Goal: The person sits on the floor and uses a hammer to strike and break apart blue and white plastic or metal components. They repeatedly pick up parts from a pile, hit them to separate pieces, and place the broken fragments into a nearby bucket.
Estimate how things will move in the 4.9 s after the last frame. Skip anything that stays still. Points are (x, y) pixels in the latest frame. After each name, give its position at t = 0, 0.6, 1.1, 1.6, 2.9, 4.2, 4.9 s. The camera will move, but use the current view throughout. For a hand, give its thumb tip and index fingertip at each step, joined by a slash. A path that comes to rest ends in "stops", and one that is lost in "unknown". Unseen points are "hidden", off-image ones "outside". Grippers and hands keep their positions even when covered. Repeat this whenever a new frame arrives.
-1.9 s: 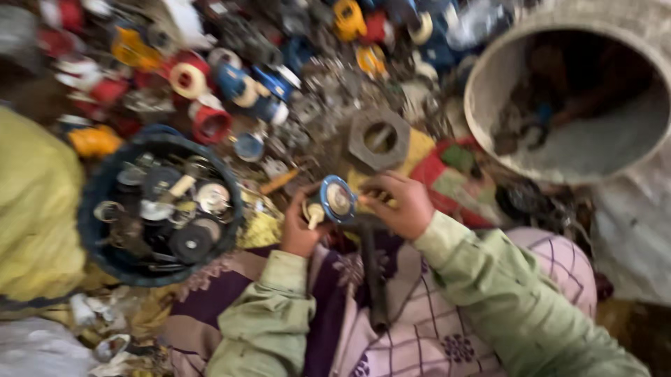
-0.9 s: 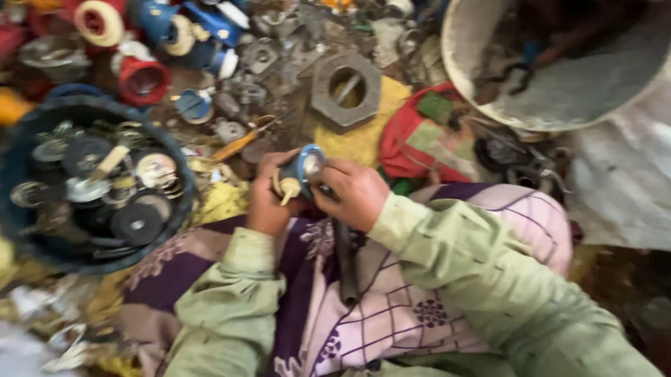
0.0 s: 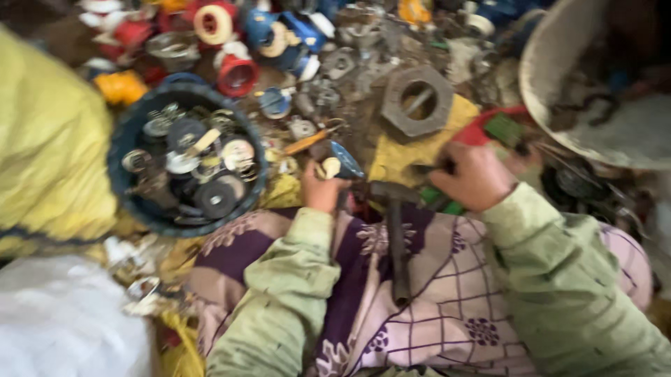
blue gas regulator body: (340, 162) (373, 164) (393, 185) (596, 96) (524, 102) (451, 123) (430, 134)
red-handled pliers: hidden hidden hidden (352, 190) (341, 175) (418, 221) (394, 189)
round diaphragm disc: (328, 160) (240, 152) stops
cream plastic ring: (356, 175) (366, 177) (375, 179) (635, 64) (556, 84) (473, 106) (447, 120)
left hand: (347, 183)/(327, 161) (369, 193)/(363, 151) (375, 199)/(371, 142) (349, 181)/(338, 179) (349, 183)/(334, 175) (415, 262)/(423, 217) (406, 217)/(401, 222)
right hand: (431, 173)/(437, 161) (461, 145)/(463, 125) (394, 215)/(393, 153) (651, 124)/(585, 64) (571, 94)/(528, 82) (482, 112)/(476, 103) (447, 128)/(447, 122)

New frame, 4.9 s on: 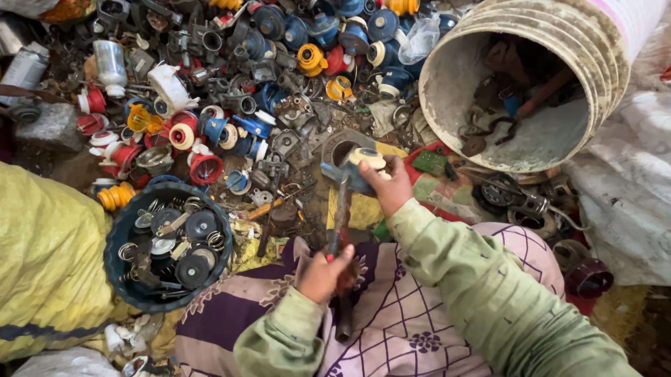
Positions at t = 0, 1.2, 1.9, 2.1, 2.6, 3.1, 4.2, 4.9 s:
blue gas regulator body: (359, 173) (336, 169) stops
dark metal hammer: (344, 298) (337, 259) (339, 171) (335, 185) (331, 206) (355, 184) (358, 134) (365, 116)
red-handled pliers: (339, 225) (314, 196) (314, 189) (312, 192) (312, 183) (313, 179) stops
cream plastic ring: (368, 158) (338, 162) stops
left hand: (352, 246)/(353, 252) (325, 216)/(314, 226) (326, 214)/(314, 225) (328, 213)/(315, 226) (319, 210)/(303, 211) (322, 208)/(305, 209) (317, 208)/(296, 210) (316, 210)/(294, 212)
right hand: (366, 165)/(373, 160) (342, 236)/(337, 238) (365, 181)/(378, 156) (364, 198)/(376, 192) (361, 183)/(369, 159) (365, 178)/(385, 184) (358, 153)/(366, 153) (366, 144)/(373, 145)

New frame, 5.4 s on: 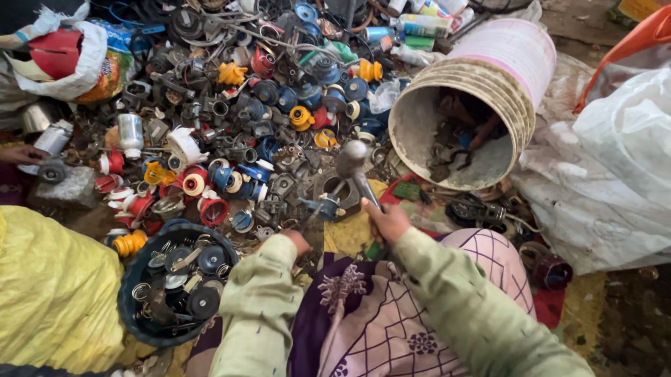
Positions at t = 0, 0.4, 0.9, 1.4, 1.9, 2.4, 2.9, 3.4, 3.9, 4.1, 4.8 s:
blue gas regulator body: (327, 208) (327, 209) (331, 207) (329, 245) (289, 232) (292, 220) (302, 185) (299, 195) (271, 221) (256, 223) (280, 219)
dark metal hammer: (360, 178) (376, 232) (356, 163) (359, 164) (361, 259) (355, 278) (353, 279) (351, 282) (358, 274) stops
red-handled pliers: (310, 222) (314, 231) (314, 218) (304, 249) (275, 260) (270, 246) (280, 219) (283, 232) (264, 262) (256, 266) (279, 259)
cream plastic ring: (330, 199) (330, 198) (333, 197) (348, 194) (363, 192) (378, 189) stops
left hand: (324, 248)/(304, 256) (327, 245)/(315, 259) (320, 243)/(300, 246) (305, 267)/(286, 260) (273, 289)/(261, 259) (254, 270)/(254, 243) (264, 240)/(269, 213) (269, 265)/(266, 231) (274, 292)/(257, 274) (270, 294)/(256, 282) (291, 280)/(279, 267)
right hand: (362, 201)/(372, 225) (359, 239)/(364, 243) (361, 195)/(376, 194) (367, 194)/(377, 208) (349, 257)/(351, 261) (336, 277)/(359, 275) (330, 278)/(346, 270) (328, 283)/(343, 273) (381, 200)/(385, 197) (379, 215)/(382, 208) (395, 257)/(396, 246)

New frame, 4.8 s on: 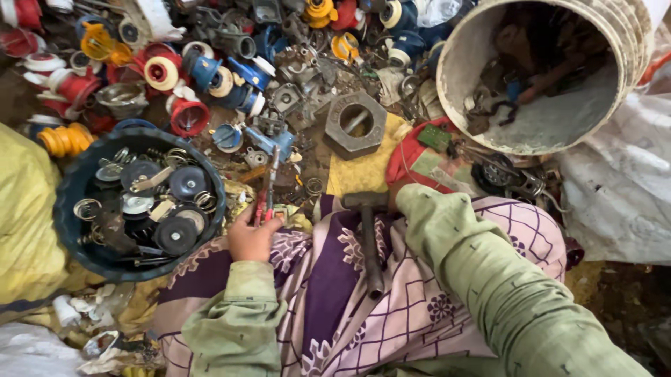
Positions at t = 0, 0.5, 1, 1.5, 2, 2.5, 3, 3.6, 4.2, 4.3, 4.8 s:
blue gas regulator body: (275, 143) (282, 141) (284, 145) (288, 149) (291, 153) (294, 153) (296, 157) stops
red-handled pliers: (267, 192) (273, 190) (275, 192) (277, 196) (277, 199) (281, 198) (283, 200) stops
left hand: (280, 219)/(266, 201) (285, 218)/(272, 199) (285, 219)/(269, 201) (288, 225)/(272, 206) (286, 229)/(265, 208) (288, 230)/(270, 210) (289, 232)/(270, 211) (289, 232)/(266, 207) (290, 226)/(274, 208) stops
right hand: (390, 205)/(393, 193) (382, 208)/(384, 189) (379, 213)/(382, 192) (400, 187)/(400, 181) (381, 196)/(390, 195) (403, 159)/(411, 153) (405, 128)/(402, 117) (393, 144)/(395, 134) (417, 129)/(418, 120) (407, 130)/(414, 121) (411, 128)/(416, 130)

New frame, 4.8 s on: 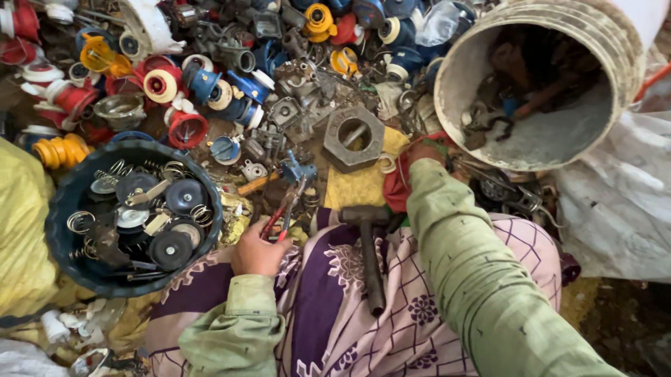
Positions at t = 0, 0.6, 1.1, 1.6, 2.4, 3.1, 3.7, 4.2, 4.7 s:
blue gas regulator body: (299, 171) (298, 169) (298, 168) (298, 166) (290, 142) (309, 156) (304, 153) (312, 146) (317, 145)
dark metal hammer: (368, 245) (368, 245) (368, 245) (368, 245) (368, 245) (360, 240) (362, 237) (367, 227) (372, 202)
red-handled pliers: (285, 213) (285, 209) (281, 205) (281, 202) (275, 200) (296, 207) (305, 191) stops
left hand: (290, 241)/(270, 219) (291, 238)/(275, 217) (286, 234)/(274, 220) (284, 229)/(271, 213) (286, 249)/(284, 209) (305, 247)/(304, 224) (321, 213)/(317, 196) (320, 215)/(320, 192) (312, 211)/(319, 198)
right hand: (409, 141)/(414, 143) (385, 165)/(384, 159) (635, 149)/(660, 141) outside (353, 165)/(359, 151) (349, 232)/(355, 213) (352, 234)/(369, 218) (352, 219)/(347, 225) (366, 221)/(372, 184)

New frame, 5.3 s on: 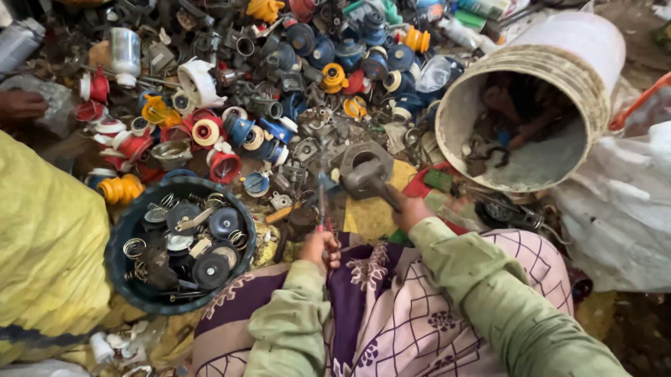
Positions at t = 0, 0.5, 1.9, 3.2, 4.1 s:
blue gas regulator body: (328, 181) (336, 182) (341, 161) hidden hidden
dark metal hammer: (381, 187) (415, 179) (401, 235) (401, 256) (401, 256)
red-handled pliers: (323, 216) (330, 217) (335, 216) (348, 256) (346, 276)
left hand: (333, 238)/(336, 232) (338, 247)/(343, 229) (337, 260)/(342, 221) (349, 278)/(340, 262) (294, 219)/(293, 215)
right hand: (393, 208)/(384, 184) (407, 200)/(415, 185) (383, 225)/(380, 233) (404, 211)/(411, 197) (380, 234)/(377, 215)

